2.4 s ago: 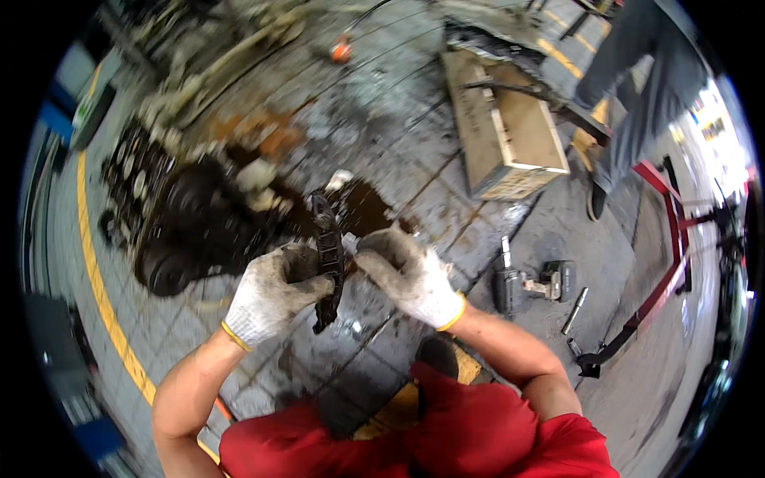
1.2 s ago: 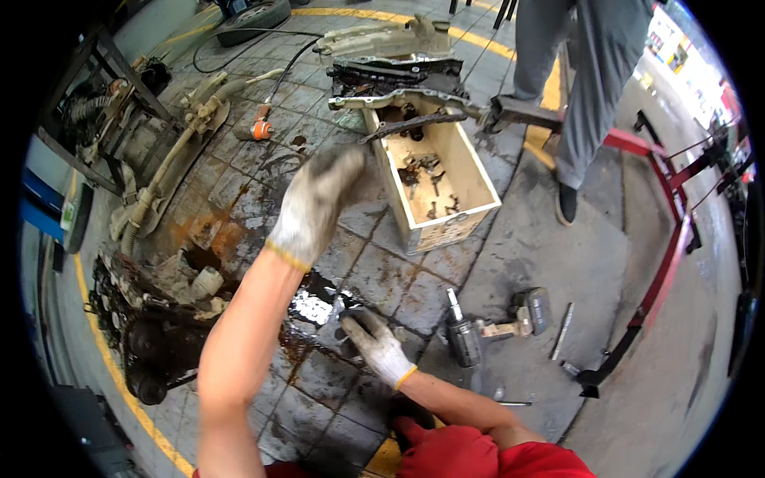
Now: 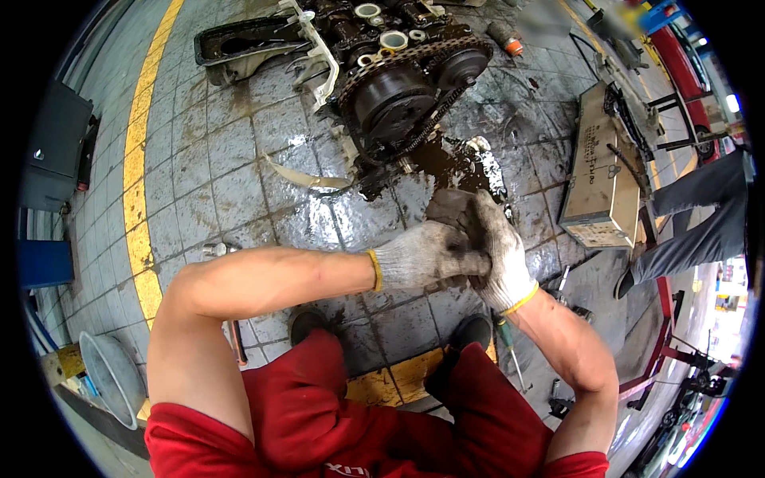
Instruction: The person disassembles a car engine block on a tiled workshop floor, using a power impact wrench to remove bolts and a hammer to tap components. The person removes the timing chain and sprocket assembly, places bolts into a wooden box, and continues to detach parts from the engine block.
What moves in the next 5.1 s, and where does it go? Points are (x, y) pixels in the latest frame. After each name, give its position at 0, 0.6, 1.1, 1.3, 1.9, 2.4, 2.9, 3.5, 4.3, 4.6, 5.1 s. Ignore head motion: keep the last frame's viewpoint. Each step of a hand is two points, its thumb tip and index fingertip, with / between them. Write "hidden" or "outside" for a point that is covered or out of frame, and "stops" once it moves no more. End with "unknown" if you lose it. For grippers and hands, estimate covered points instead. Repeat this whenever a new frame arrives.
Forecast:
metal timing chain: (400, 56) (400, 56) (389, 70) (385, 73) (396, 60) (415, 53) (433, 63) (463, 153) (654, 130) (690, 175) (655, 188)
left hand: (479, 266)/(464, 264) (364, 148)/(344, 141) (352, 151)/(331, 137) (354, 146)/(335, 138) (352, 99)/(340, 71) (363, 89)/(355, 60) (368, 89)/(358, 58) (328, 130)/(330, 84) (378, 138)/(398, 100) (399, 149)/(417, 122) (420, 189)/(449, 169)
right hand: (486, 195)/(448, 194) (381, 170)/(375, 150) (389, 185)/(381, 165) (418, 76)/(407, 44) (453, 56)/(434, 25) (456, 46)/(447, 20) (475, 63)/(463, 34) (478, 109)/(468, 83) unknown

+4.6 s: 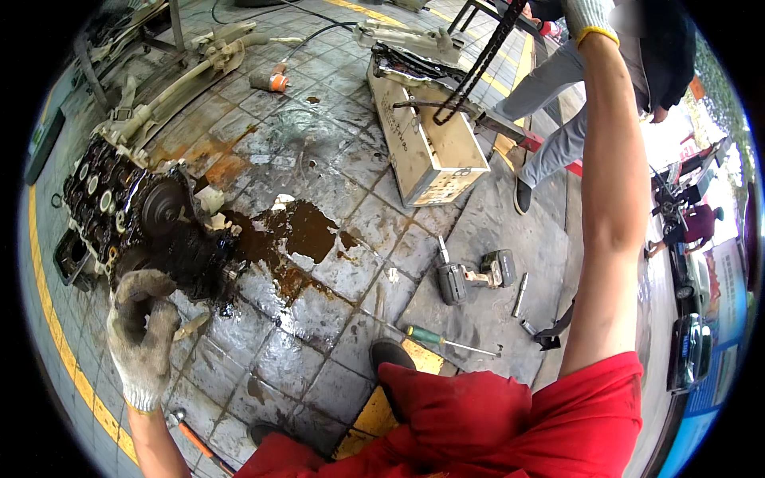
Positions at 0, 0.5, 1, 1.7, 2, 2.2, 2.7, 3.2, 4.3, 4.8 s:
metal timing chain: (480, 62) (472, 100) (475, 134) (459, 143) (454, 145) stops
left hand: (162, 313)/(159, 283) (192, 330)/(191, 306) (203, 327)/(206, 303) (309, 372)/(300, 348) (336, 397)/(332, 384) (335, 392)/(328, 378) (339, 390)/(324, 378) (287, 349)/(290, 339) (288, 364)/(283, 373) (302, 359)/(300, 364)
right hand: outside (519, 44)/(521, 45) (533, 136)/(527, 136) (512, 132)/(516, 127) (375, 186)/(359, 161) (338, 339)/(320, 318) (327, 356)/(313, 345) (290, 311)/(283, 313) (447, 206)/(452, 205) (525, 270)/(528, 266)

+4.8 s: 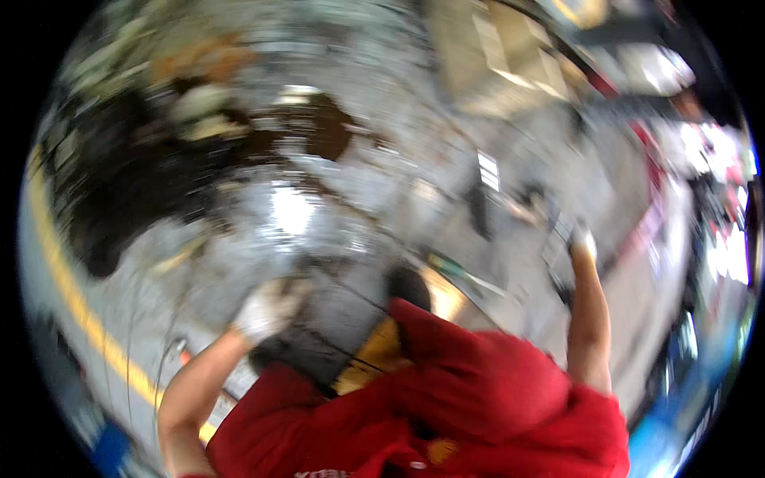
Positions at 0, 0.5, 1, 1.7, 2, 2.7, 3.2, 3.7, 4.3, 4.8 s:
long silver socket extension: (551, 236) (554, 228) (530, 237) (468, 259) (420, 274) (515, 251) (516, 259) hidden hidden hidden
cordless impact wrench: (504, 208) (504, 208) (504, 208) (504, 208) (504, 208) (504, 208) (505, 210) (451, 239) (360, 331) (378, 314)
left hand: (303, 286)/(302, 288) (305, 292)/(319, 266) (334, 277)/(328, 269) (337, 303)/(346, 280) (278, 288)/(271, 268) (306, 282)/(306, 292) (316, 287)/(317, 279) (362, 290)/(342, 233) (319, 336)/(325, 312) (315, 317)/(323, 297)
right hand: (560, 216)/(563, 211) (538, 242)/(542, 246) (577, 242)/(577, 249) (352, 328)/(347, 308) (429, 294)/(429, 285) (519, 260)/(522, 253) (505, 203)/(498, 184) (466, 251)/(451, 230) (397, 308)/(365, 301) (404, 305)/(374, 305)

